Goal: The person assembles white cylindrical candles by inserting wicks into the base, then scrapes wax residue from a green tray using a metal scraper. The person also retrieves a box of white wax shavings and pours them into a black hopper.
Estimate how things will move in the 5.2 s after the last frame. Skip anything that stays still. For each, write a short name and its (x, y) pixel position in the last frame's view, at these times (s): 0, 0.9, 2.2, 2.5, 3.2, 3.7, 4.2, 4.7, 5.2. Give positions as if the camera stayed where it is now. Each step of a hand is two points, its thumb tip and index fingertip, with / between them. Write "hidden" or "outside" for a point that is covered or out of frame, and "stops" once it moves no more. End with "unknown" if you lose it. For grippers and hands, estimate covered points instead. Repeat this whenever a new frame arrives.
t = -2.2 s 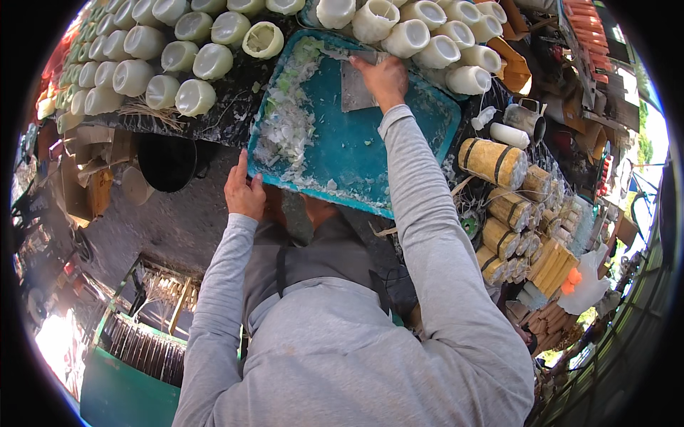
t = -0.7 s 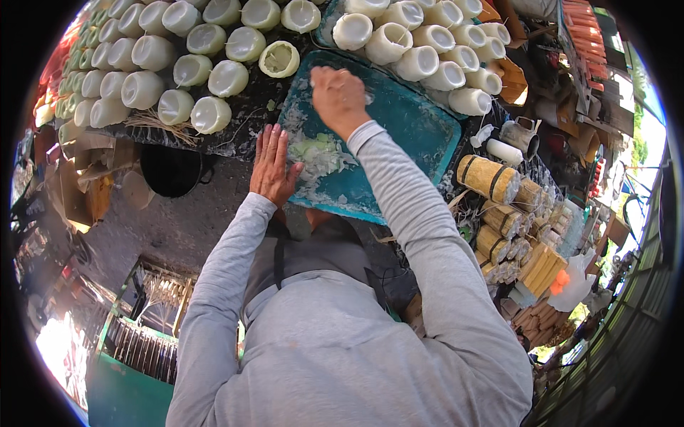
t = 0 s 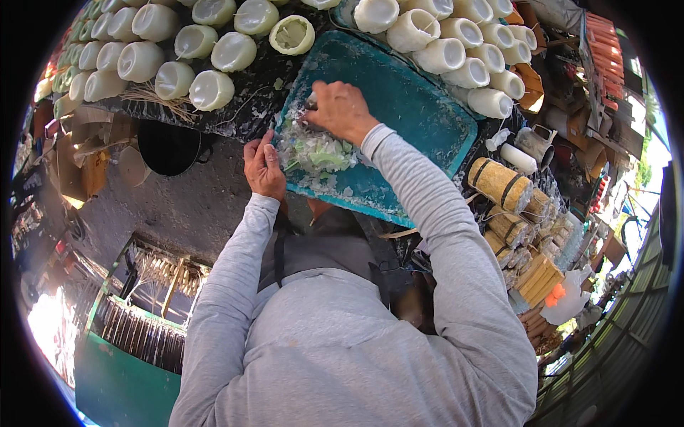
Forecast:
metal scraper: (312, 110) (318, 109) (322, 130) (318, 159) (406, 135) (412, 154) (417, 148) (417, 125) (427, 126)
pile of wax shavings: (317, 149) (319, 156) (319, 174) (322, 178) (330, 173) stops
left hand: (269, 145)/(270, 131) (260, 163)/(287, 147) (284, 171)/(261, 162) (307, 169)/(290, 145) (361, 121)/(376, 95) unknown
right hand: (303, 119)/(321, 98) (297, 117)/(310, 86) (334, 129)/(331, 123) (326, 150)/(326, 148) (424, 134)/(424, 136) (407, 147)/(424, 142) (403, 143)/(424, 142) (410, 126)/(429, 123) (421, 125)/(431, 125)

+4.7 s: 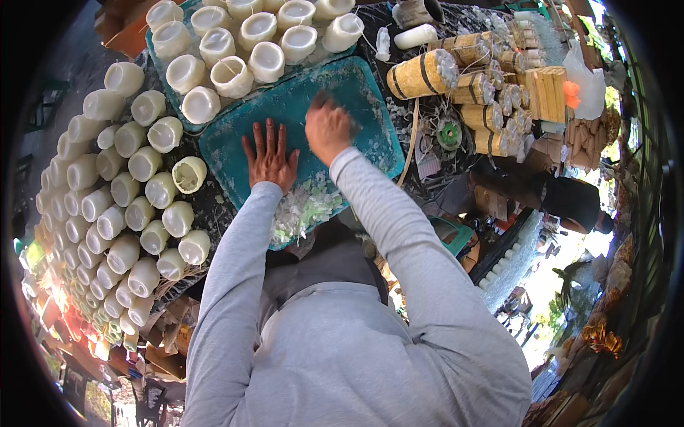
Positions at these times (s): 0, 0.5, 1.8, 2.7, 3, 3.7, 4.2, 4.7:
metal scraper: (324, 106) (330, 97) (350, 81) (314, 108) (354, 77) (339, 174) (363, 148) (366, 141)
right hand: (320, 112)/(329, 94) (325, 102)/(332, 93) (332, 89)/(343, 83) (290, 105)/(298, 99) (333, 87)/(343, 83) (327, 171)/(335, 152) (346, 156)/(354, 140) (352, 143)/(363, 129)

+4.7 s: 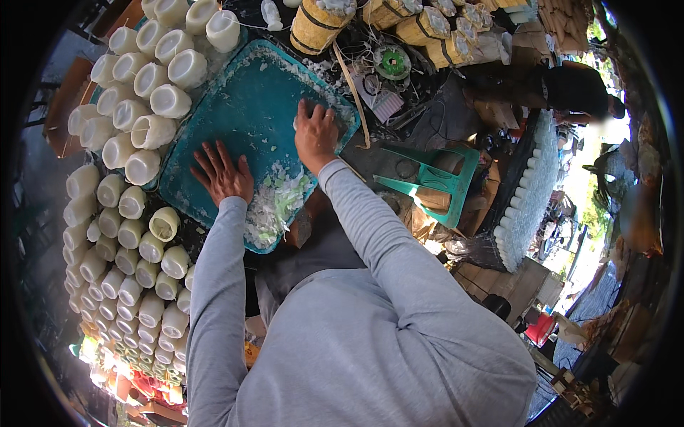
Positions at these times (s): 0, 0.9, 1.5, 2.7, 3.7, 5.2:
metal scraper: (312, 110) (320, 91) (281, 88) (238, 57) (211, 93) (184, 111)
right hand: (299, 119)/(303, 100) (323, 94)/(323, 91) (290, 84)/(290, 80) (242, 54)/(231, 55) (212, 83)/(206, 88) (186, 113)/(181, 112)

